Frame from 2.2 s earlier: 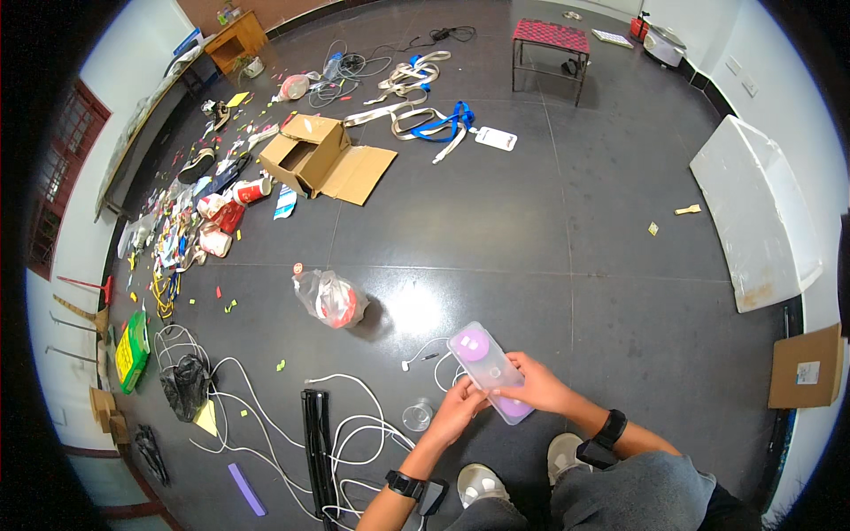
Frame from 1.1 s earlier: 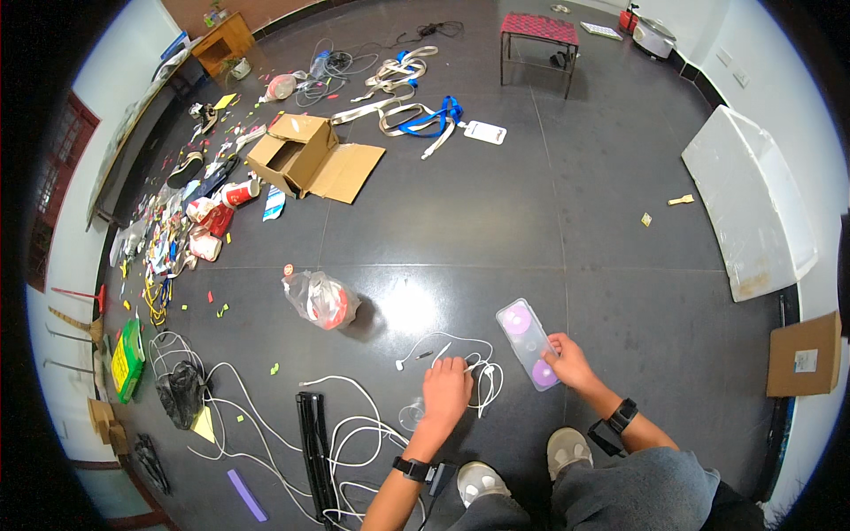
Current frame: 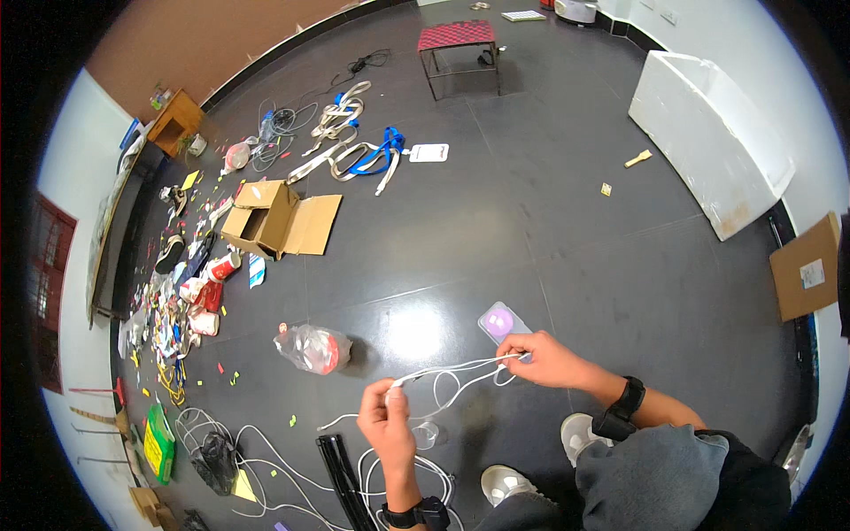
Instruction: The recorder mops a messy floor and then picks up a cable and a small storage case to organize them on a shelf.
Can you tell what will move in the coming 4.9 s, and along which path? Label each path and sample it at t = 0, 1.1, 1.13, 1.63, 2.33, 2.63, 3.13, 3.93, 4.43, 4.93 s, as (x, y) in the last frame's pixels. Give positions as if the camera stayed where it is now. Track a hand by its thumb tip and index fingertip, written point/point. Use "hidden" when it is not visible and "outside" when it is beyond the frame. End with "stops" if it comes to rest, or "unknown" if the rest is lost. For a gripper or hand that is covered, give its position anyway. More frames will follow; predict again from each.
white earphone cable: (449, 372) (449, 371) (450, 371) (461, 352) (482, 363) (492, 366) (491, 403) (472, 371) (474, 366) (459, 371)
left hand: (397, 388)/(399, 387) (326, 414)/(338, 426) (329, 414)/(340, 429) (350, 418)/(365, 395) (432, 428)/(435, 384) (471, 424)/(478, 388) (392, 459)/(429, 443) (375, 435)/(397, 394) (408, 404)/(418, 387) (399, 401)/(416, 392)
right hand: (509, 363)/(504, 361) (540, 329)/(532, 326) (543, 325)/(534, 322) (565, 309)/(553, 300) (543, 336)/(540, 333) (493, 383)/(476, 349) (567, 347)/(558, 349) (562, 332)/(560, 329) (551, 356)/(550, 355) (467, 398)/(473, 402)

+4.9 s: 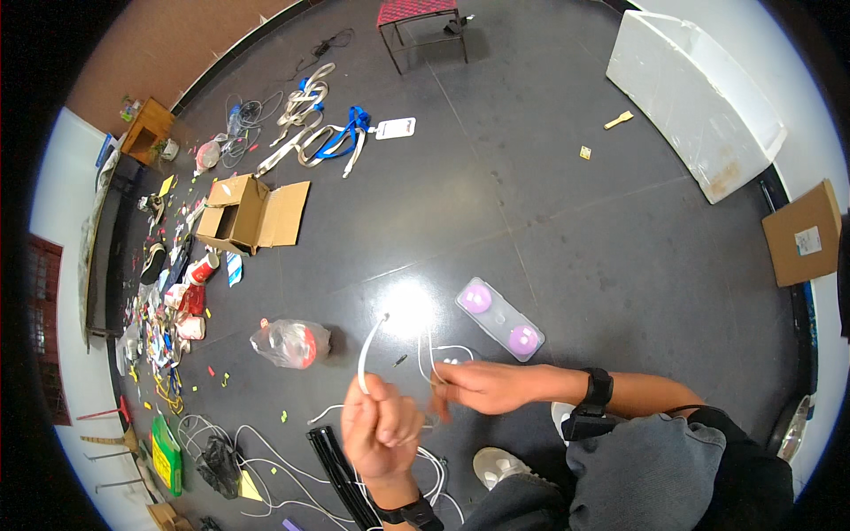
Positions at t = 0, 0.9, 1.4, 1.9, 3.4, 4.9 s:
white earphone cable: (426, 361) (398, 390) (397, 394) (398, 385) (394, 344) (473, 335)
left hand: (361, 399)/(377, 389) (290, 415)/(292, 428) (248, 436)/(261, 447) (238, 419)/(247, 431) (279, 377)/(287, 374) (514, 392)/(515, 377)
right hand: (441, 387)/(450, 390) (500, 353)/(517, 359) (518, 344)/(534, 348) (526, 334)/(542, 341) (514, 313)/(521, 325) (481, 341)/(489, 352)

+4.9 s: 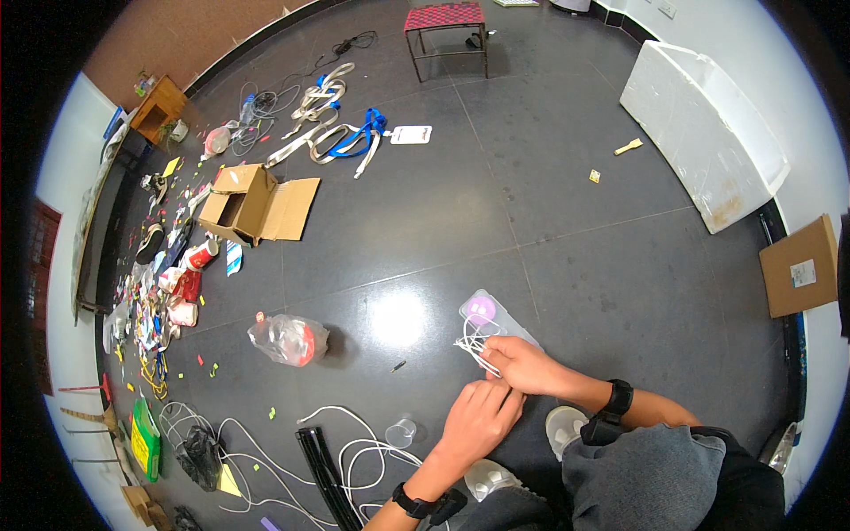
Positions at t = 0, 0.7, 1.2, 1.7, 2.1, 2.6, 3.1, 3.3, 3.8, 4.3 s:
white earphone cable: (478, 345) (488, 360) (483, 326) (479, 319) (470, 336) (485, 331) (481, 353) (483, 357) (484, 360) (472, 372)
left hand: (515, 403)/(518, 389) (468, 378)/(475, 383) (451, 372)/(461, 385) (455, 362)/(467, 371) (410, 358)/(423, 368) (451, 359)/(466, 368) (472, 364)/(484, 364) (473, 364)/(486, 362) (481, 371)/(488, 363) (444, 373)/(462, 349)
right hand: (485, 352)/(492, 364) (507, 347)/(511, 369) (522, 311)/(520, 326) (503, 327)/(495, 345) (505, 328)/(493, 344) (491, 338)/(480, 356) (488, 346)/(476, 359) (485, 350)/(473, 364) (481, 354)/(473, 375) (474, 382)/(497, 399)

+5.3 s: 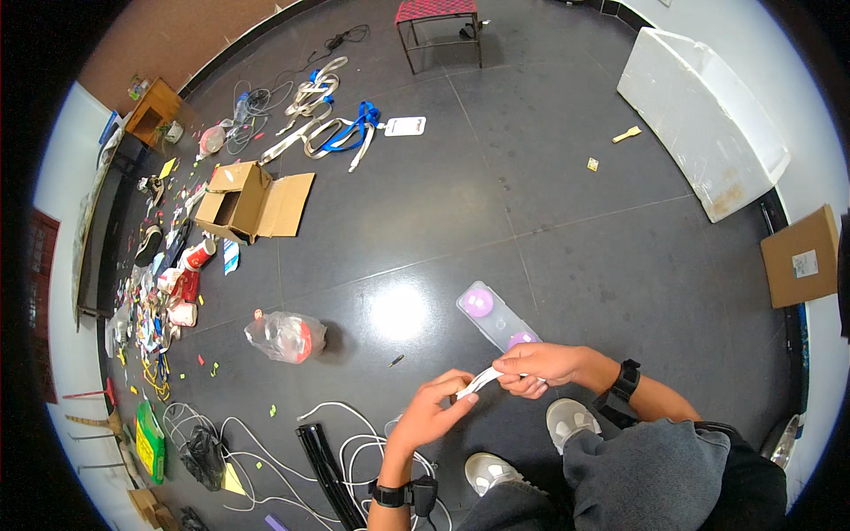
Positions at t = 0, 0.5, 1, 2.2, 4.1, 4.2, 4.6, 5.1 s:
clear plastic case with purple discs: (499, 321) (499, 321) (499, 321) (495, 320) (397, 282) (396, 278) (393, 197) hidden
white earphone cable: (483, 378) (470, 371) (476, 358) (453, 379) (425, 350) (424, 350) (340, 354) hidden
left hand: (476, 398)/(471, 401) (446, 383)/(446, 375) (465, 371)/(469, 356) (457, 370)/(465, 380) (449, 356)/(444, 366) (447, 357)/(441, 368) (369, 359)/(355, 391) unknown
right hand: (497, 366)/(523, 379) (486, 361)/(511, 375) (482, 353)/(493, 371) (502, 357)/(520, 310) (467, 362)/(455, 327) (469, 358)/(456, 322) (506, 325)/(497, 271) unknown

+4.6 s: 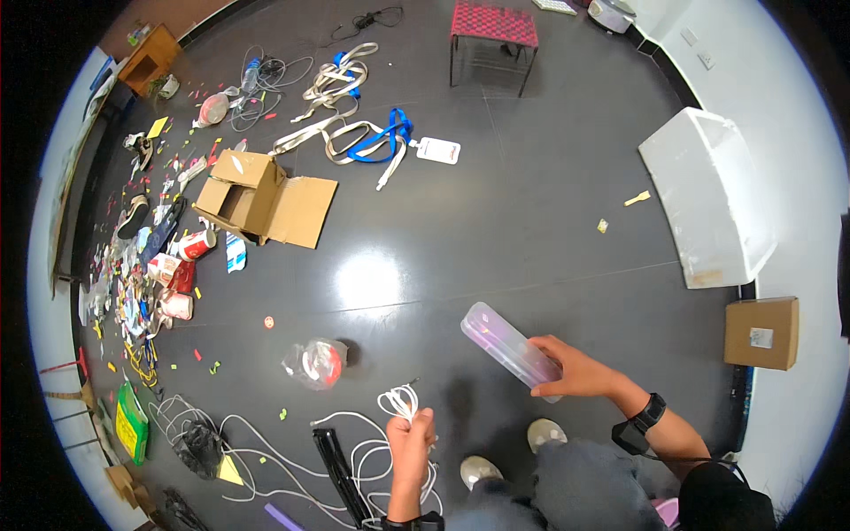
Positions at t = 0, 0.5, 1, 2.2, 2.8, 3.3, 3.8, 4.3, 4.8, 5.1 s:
clear plastic case with purple discs: (513, 350) outside hidden hidden hidden hidden hidden hidden hidden hidden
white earphone cable: (401, 405) outside hidden hidden hidden hidden hidden hidden hidden hidden
left hand: (428, 410)/(417, 434) outside unknown

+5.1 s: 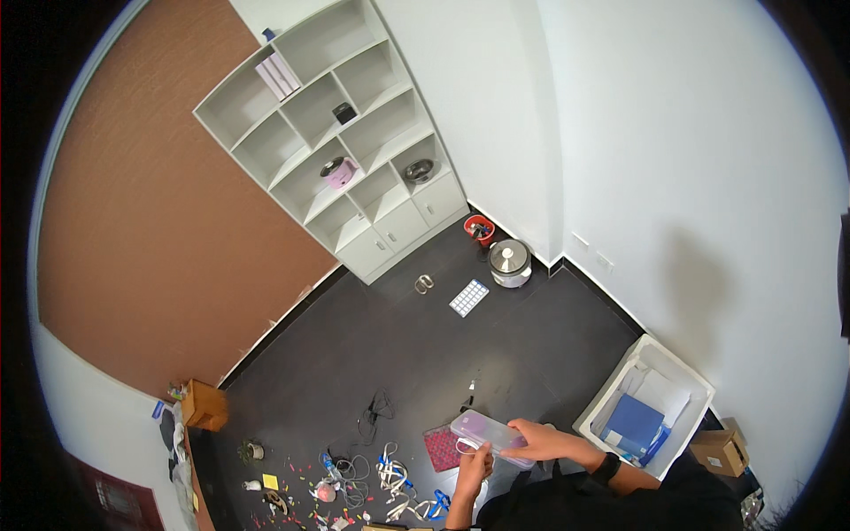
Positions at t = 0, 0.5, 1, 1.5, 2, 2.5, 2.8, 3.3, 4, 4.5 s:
clear plastic case with purple discs: (493, 437) (485, 364) (437, 295) (405, 261) (378, 227) (354, 209) (354, 188) (378, 121) (400, 88) (400, 85)
white earphone cable: (467, 447) (459, 369) (421, 309) (387, 272) (364, 239) (342, 219) (339, 203) (342, 187) (376, 102) (392, 99)
left hand: (488, 443)/(483, 457) (475, 368)/(473, 382) (434, 303)/(439, 312) (400, 266)/(405, 268) (375, 231)/(379, 233) (350, 213)/(353, 215) (342, 201)/(345, 206) (343, 190)/(345, 192) (377, 100)/(381, 103) (390, 96)/(392, 99)
right hand: (505, 454)/(510, 428) (499, 369)/(501, 358) (451, 294)/(451, 286) (418, 257)/(420, 259) (394, 218)/(398, 230) (366, 201)/(370, 211) (363, 183)/(367, 190) (385, 123)/(386, 128) (407, 89)/(409, 94) (409, 87)/(414, 91)

